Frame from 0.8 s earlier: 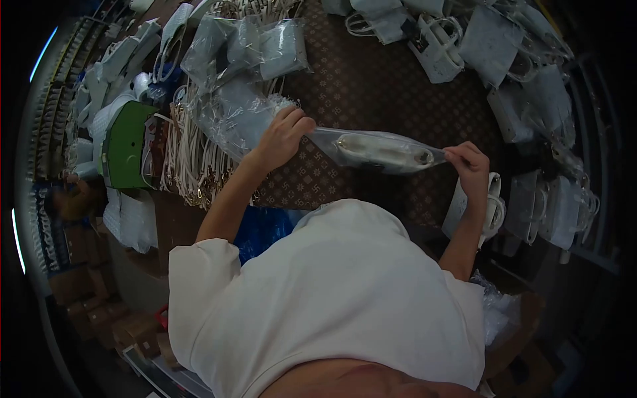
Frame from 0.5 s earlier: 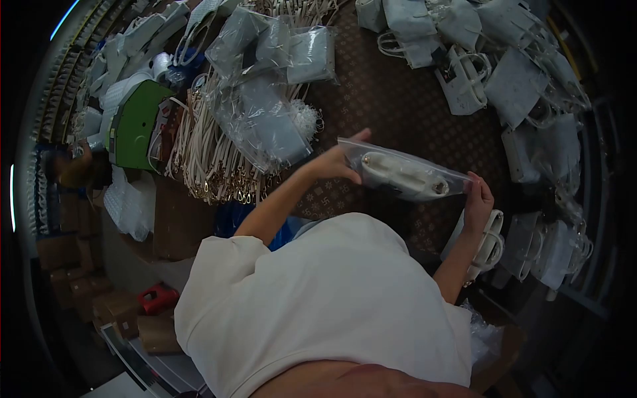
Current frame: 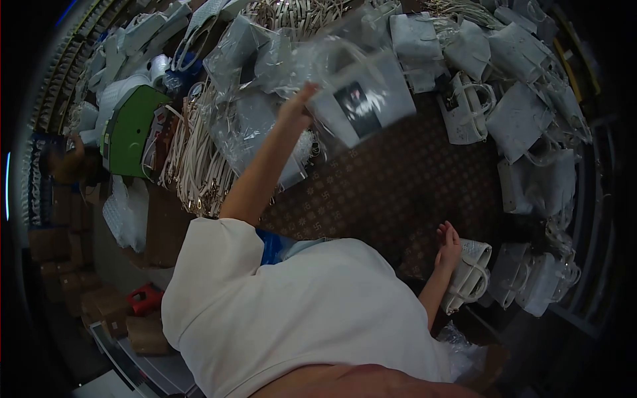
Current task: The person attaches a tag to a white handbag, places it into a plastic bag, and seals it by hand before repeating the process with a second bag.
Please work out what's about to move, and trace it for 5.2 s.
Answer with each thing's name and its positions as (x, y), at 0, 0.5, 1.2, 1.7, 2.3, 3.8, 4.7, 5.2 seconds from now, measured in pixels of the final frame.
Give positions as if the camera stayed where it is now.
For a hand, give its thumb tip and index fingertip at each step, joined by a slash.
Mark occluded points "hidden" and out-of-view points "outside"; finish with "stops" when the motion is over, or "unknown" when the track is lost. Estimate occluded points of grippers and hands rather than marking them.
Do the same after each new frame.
white handbag sealed in plastic: (360, 93) (290, 20) (322, 39) stops
clear plastic bag: hidden hidden (255, 138) (367, 207) (374, 190) (390, 195) (380, 185) (374, 183)
white embossed handbag: (466, 274) (466, 274) (466, 274) (466, 274) (466, 274) (466, 274) (460, 275) (436, 255)
left hand: (306, 80)/(316, 85) (283, 22)/(270, 27) (275, 163)/(273, 159) (360, 168)/(359, 177) (369, 217)/(372, 205) (369, 185)/(367, 182) (383, 172)/(380, 161) (375, 167)/(373, 163)
right hand: (451, 228)/(447, 222) (427, 219)/(424, 215) (396, 214)/(396, 210) (373, 232)/(386, 212) (399, 222)/(398, 222) (409, 208)/(419, 197) (461, 296)/(479, 276) (453, 262)/(453, 254)

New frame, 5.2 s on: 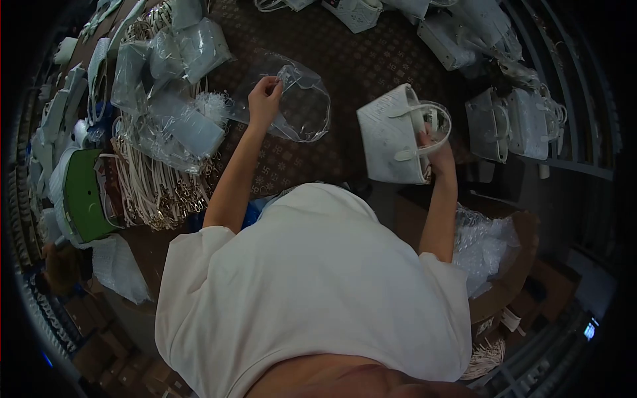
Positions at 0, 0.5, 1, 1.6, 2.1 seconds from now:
clear plastic bag: (289, 98) (276, 80) (264, 97) (274, 85) (268, 88)
white embossed handbag: (395, 136) (322, 112) (318, 103) (299, 114) (293, 115)
left hand: (281, 83)/(278, 81) (276, 119)/(272, 110) (287, 136)/(281, 136) (263, 135)/(264, 126) (262, 142)/(257, 135)
right hand: (418, 135)/(415, 129) (348, 110)/(344, 108) (347, 103)/(341, 100) (314, 179)/(312, 171) (322, 79)/(318, 73)

